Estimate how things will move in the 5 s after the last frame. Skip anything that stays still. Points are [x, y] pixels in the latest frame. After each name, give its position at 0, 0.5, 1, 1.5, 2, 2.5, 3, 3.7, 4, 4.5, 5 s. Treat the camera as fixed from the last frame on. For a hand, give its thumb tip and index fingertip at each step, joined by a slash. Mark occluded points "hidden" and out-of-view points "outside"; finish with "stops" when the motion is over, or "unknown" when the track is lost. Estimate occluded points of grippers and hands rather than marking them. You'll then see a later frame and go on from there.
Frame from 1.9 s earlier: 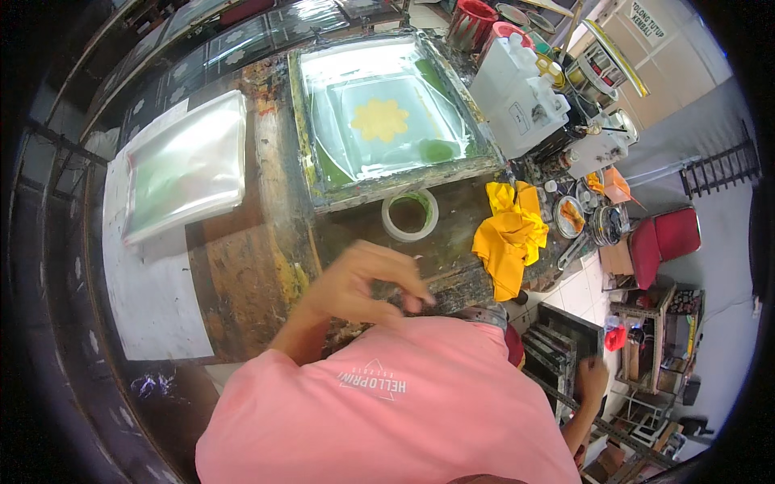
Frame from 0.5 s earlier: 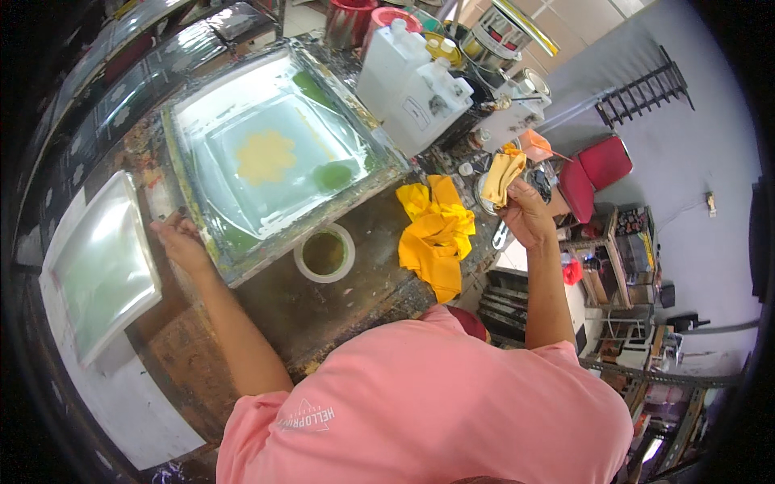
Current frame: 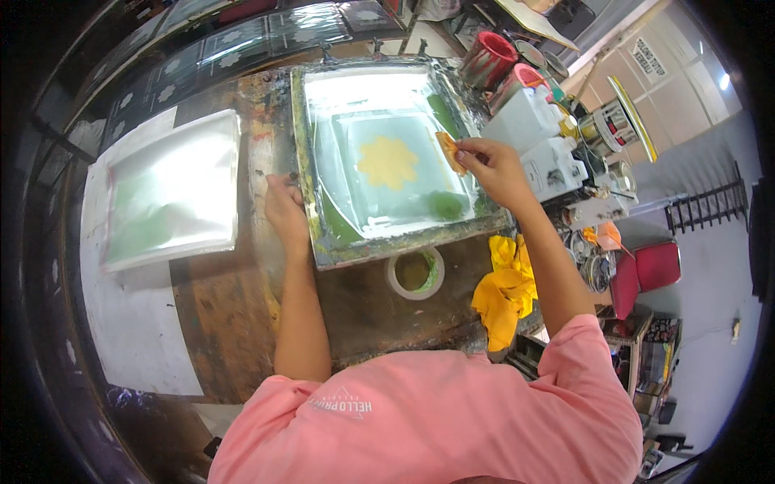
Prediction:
small folded orange cloth: [451, 151] [398, 128] [407, 125] stops
white plastic jerrycan with label: [551, 169] [551, 169] [551, 169] [542, 175] [500, 160] [514, 128] [517, 125] [513, 104] [476, 90] [460, 86] [496, 119]
left hand: [269, 175]/[294, 177] [267, 178]/[289, 178] [268, 174]/[295, 174] [281, 170]/[300, 179] [281, 170]/[303, 176] stops
right hand: [460, 155]/[455, 144] [416, 131]/[411, 128] [550, 133]/[578, 113] [547, 170]/[583, 163] [467, 124]/[472, 94] [443, 122]/[437, 101] [441, 126]/[433, 101] [435, 86]/[435, 70] [404, 86]/[404, 70] [381, 84]/[380, 68] [436, 79]/[439, 70]

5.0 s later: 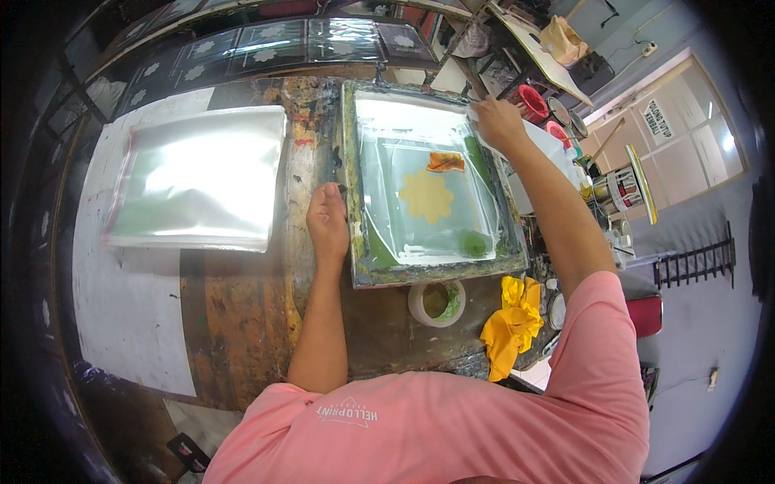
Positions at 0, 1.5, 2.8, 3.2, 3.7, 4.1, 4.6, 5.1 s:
small folded orange cloth: [446, 161] [446, 161] [446, 161] [446, 161] [455, 181] [453, 154] [418, 173] [416, 187]
white plastic jerrycan with label: [523, 169] [507, 164] [550, 222] [563, 224] stops
left hand: [330, 184]/[343, 192] [326, 184]/[342, 189] [310, 180]/[322, 180] [314, 185]/[328, 187] [321, 192]/[333, 190] [327, 193]/[338, 191] [344, 190]/[348, 191] [349, 187]/[353, 189]
right hand: [475, 122]/[479, 115] [450, 125]/[455, 101] [559, 225]/[586, 228] [538, 208]/[538, 198] [466, 190]/[460, 184] [464, 158]/[456, 149] [433, 181]/[425, 176] [420, 189]/[416, 185]

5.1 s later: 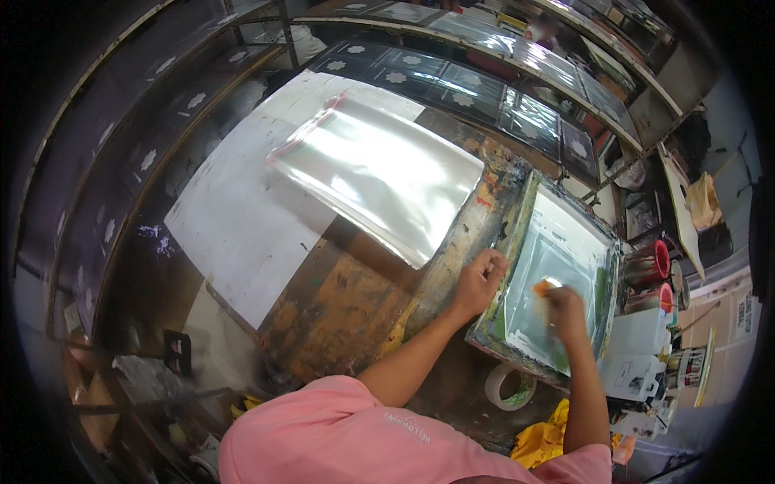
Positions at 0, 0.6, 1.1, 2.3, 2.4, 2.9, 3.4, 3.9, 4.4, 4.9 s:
small folded orange cloth: [544, 288] [550, 271] [512, 277] [573, 327] [554, 313] [531, 317] [574, 332] [582, 285] [555, 266] [528, 281]
left hand: [503, 259]/[502, 262] [491, 257]/[494, 259] [482, 248]/[491, 254] [480, 246]/[487, 252] [479, 246]/[485, 250] [476, 245]/[484, 252] [479, 247]/[487, 250] [476, 247]/[489, 251] [483, 251]/[491, 254] [482, 251]/[492, 252]
right hand: [547, 291]/[544, 286] [558, 279]/[549, 274] [530, 290]/[523, 282] [560, 324]/[561, 329] [555, 320]/[555, 320] [544, 328]/[543, 322] [573, 336]/[571, 333] [582, 293]/[581, 287] [555, 277]/[553, 270] [536, 289]/[534, 282]

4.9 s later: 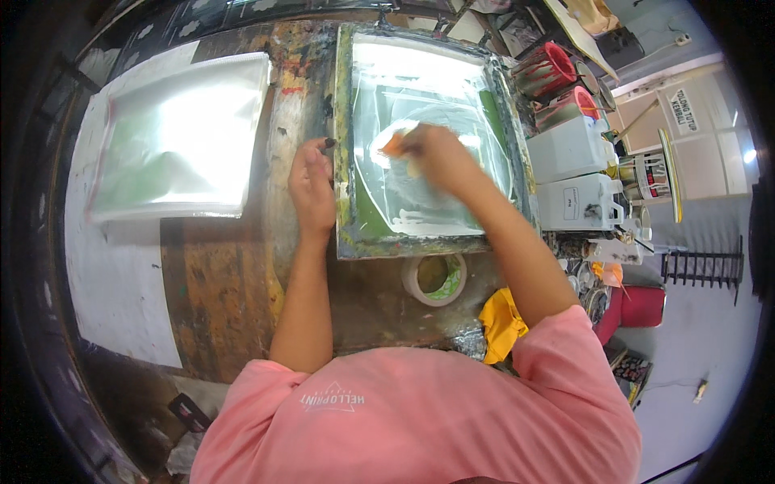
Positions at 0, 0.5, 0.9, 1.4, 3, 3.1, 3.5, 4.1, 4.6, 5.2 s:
screen printing frame with flower stencil: [431, 146] [431, 146] [431, 146] [431, 146] [431, 146] [431, 146] [431, 146] [456, 118] stops
small folded orange cloth: [395, 145] [380, 150] [399, 126] [385, 142] [454, 132] [453, 144] [515, 165] hidden hidden hidden
left hand: [304, 148]/[327, 139] [305, 147]/[328, 139] [305, 147]/[328, 139] [311, 146]/[331, 142] [303, 151]/[321, 143] [303, 150]/[320, 143] [307, 171]/[308, 165] [371, 185]/[306, 131] [380, 186]/[302, 136] [381, 187]/[308, 137]
right hand: [409, 149]/[404, 142] [397, 150]/[398, 151] [412, 137]/[408, 135] [408, 142]/[400, 140] [467, 136]/[463, 133] [467, 149]/[463, 146] [516, 185]/[513, 175] [505, 176]/[494, 160] [499, 109]/[486, 94] [492, 153]/[475, 129]

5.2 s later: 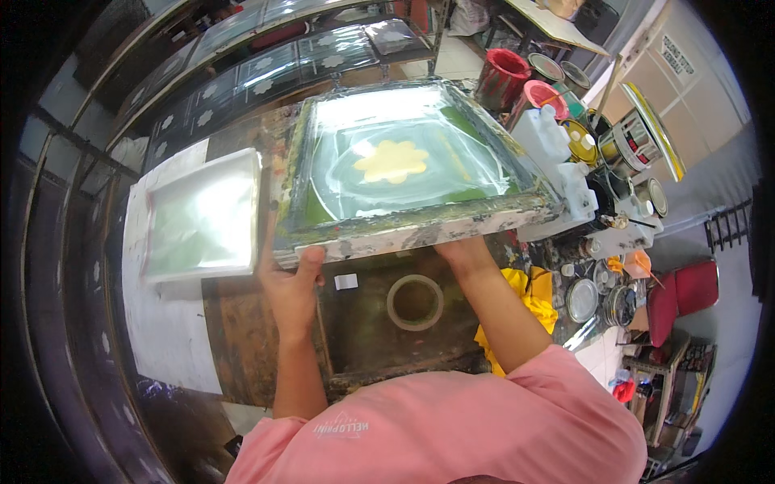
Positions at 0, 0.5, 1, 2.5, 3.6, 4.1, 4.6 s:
small folded orange cloth: hidden hidden hidden [508, 294] [581, 294] stops
large crumpled yellow rag: [521, 309] [521, 309] [521, 309] [521, 309] [511, 322] [514, 301] [501, 316]
left hand: [319, 240]/[278, 212] [326, 245]/[285, 213] [333, 248]/[290, 213] [293, 223]/[276, 211] [291, 218]/[292, 217] [307, 218]/[291, 205] [303, 217]/[290, 207]
right hand: [448, 181]/[434, 164] [422, 166]/[409, 155] [412, 176]/[399, 165] [518, 298]/[510, 287] [480, 347]/[501, 301] [502, 311]/[509, 282] [404, 342]/[402, 309]

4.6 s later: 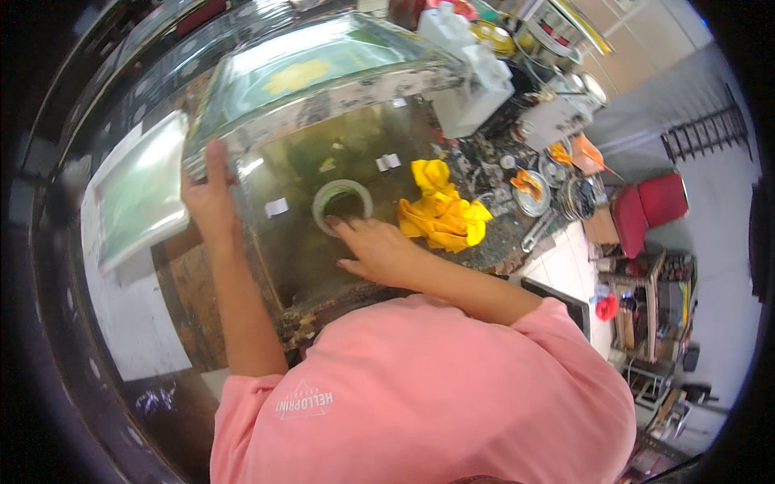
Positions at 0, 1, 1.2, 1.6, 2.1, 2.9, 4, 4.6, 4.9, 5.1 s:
screen printing frame with flower stencil: [305, 77] [305, 79] [303, 78] [301, 79] [306, 90] [297, 87] [301, 88] [298, 88] stops
large crumpled yellow rag: [442, 211] [442, 211] [442, 211] [422, 193] [309, 195] hidden hidden hidden hidden hidden
roll of clear tape: [341, 207] [493, 181] stops
left hand: [215, 138]/[208, 140] [210, 142]/[207, 141] [210, 142]/[209, 142] [229, 149]/[202, 145] [251, 181]/[216, 171] [258, 183]/[215, 169] [263, 186]/[219, 172] [264, 186]/[221, 171] [269, 181]/[228, 166] [272, 180]/[232, 164]
right hand: [345, 259]/[335, 222] [492, 207]/[498, 186] [441, 237]/[447, 191] [411, 192]/[413, 180] [364, 123]/[331, 120] unknown

